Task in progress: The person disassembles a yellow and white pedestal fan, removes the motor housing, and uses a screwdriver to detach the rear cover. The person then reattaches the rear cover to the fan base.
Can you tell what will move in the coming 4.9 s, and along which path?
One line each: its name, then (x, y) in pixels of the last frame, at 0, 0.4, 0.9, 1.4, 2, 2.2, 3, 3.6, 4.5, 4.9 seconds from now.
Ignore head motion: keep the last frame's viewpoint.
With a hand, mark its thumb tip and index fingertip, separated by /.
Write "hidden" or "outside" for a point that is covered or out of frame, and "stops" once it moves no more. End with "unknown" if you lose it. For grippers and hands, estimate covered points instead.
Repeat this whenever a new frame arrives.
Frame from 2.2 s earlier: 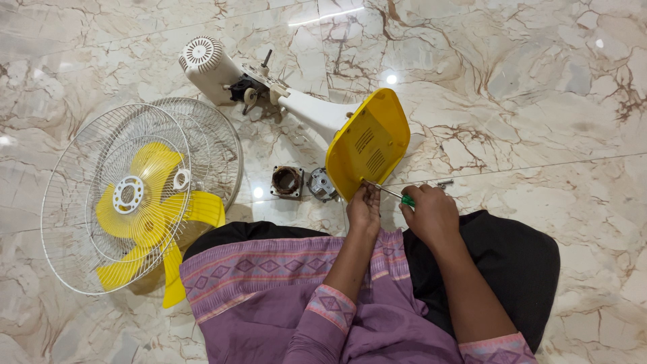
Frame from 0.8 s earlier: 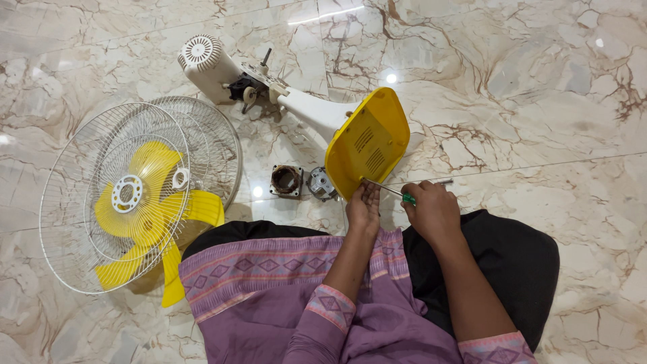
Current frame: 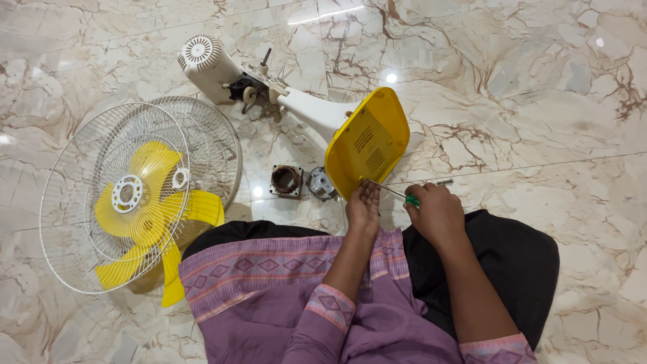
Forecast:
white fan body with yellow base: (332, 121) (331, 121) (331, 122) (331, 121) (333, 122) (335, 120) (338, 118) (343, 126) (356, 136) (357, 133)
green-handled screwdriver: (404, 197) (403, 199) (399, 198) (402, 188) (413, 178) (409, 177) (392, 173) (418, 160) (398, 192) (427, 184)
left hand: (358, 188)/(367, 182) (357, 188)/(366, 181) (356, 187)/(366, 181) (357, 186)/(368, 181) (350, 183)/(321, 168) (347, 188)/(333, 165) (367, 196)/(358, 176) (330, 148)/(342, 162) (358, 129)/(340, 112) (356, 128)/(339, 113)
right hand: (405, 206)/(409, 195) (403, 209)/(408, 199) (399, 206)/(403, 197) (401, 196)/(408, 192) (410, 182)/(422, 183) (407, 182)/(416, 183) (383, 189)/(393, 182) (408, 155)/(404, 159) (402, 174)/(393, 171) (429, 167)/(426, 168)

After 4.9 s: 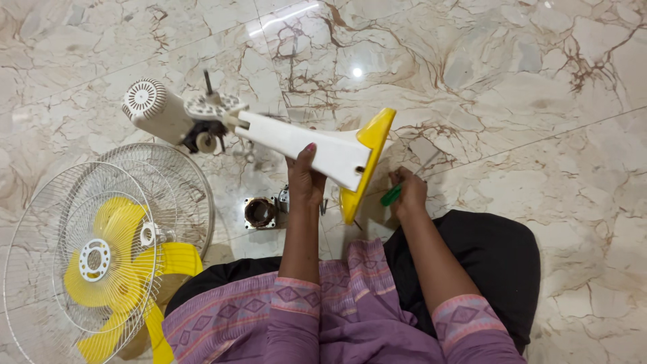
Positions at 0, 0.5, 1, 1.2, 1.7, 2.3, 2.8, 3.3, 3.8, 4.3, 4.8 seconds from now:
white fan body with yellow base: (318, 152) (322, 163) (317, 160) (314, 162) (312, 168) (279, 159) stops
green-handled screwdriver: (402, 185) (425, 175) (407, 169) (409, 180) (404, 192) (367, 202) (362, 199) stops
left hand: (314, 149)/(296, 133) (310, 157)/(306, 146) (302, 148)/(304, 147) (299, 148)/(301, 149) (352, 216)/(333, 186) (293, 204)/(289, 173) stops
right hand: (402, 168)/(399, 169) (432, 161)/(427, 160) (401, 177)/(404, 163) (403, 196)/(411, 173) (408, 206)/(414, 188) (375, 215)/(377, 199) (369, 210)/(372, 196) stops

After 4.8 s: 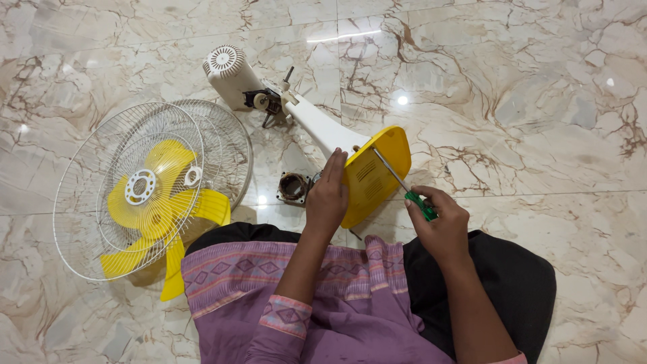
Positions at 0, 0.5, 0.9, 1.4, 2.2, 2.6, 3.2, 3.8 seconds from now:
right hand: (409, 200)/(416, 188) (408, 201)/(415, 188) (408, 201)/(415, 188) (407, 200)/(414, 189) (401, 195)/(417, 187) (415, 191)/(419, 188) (410, 196)/(415, 185) (421, 192)/(416, 190)

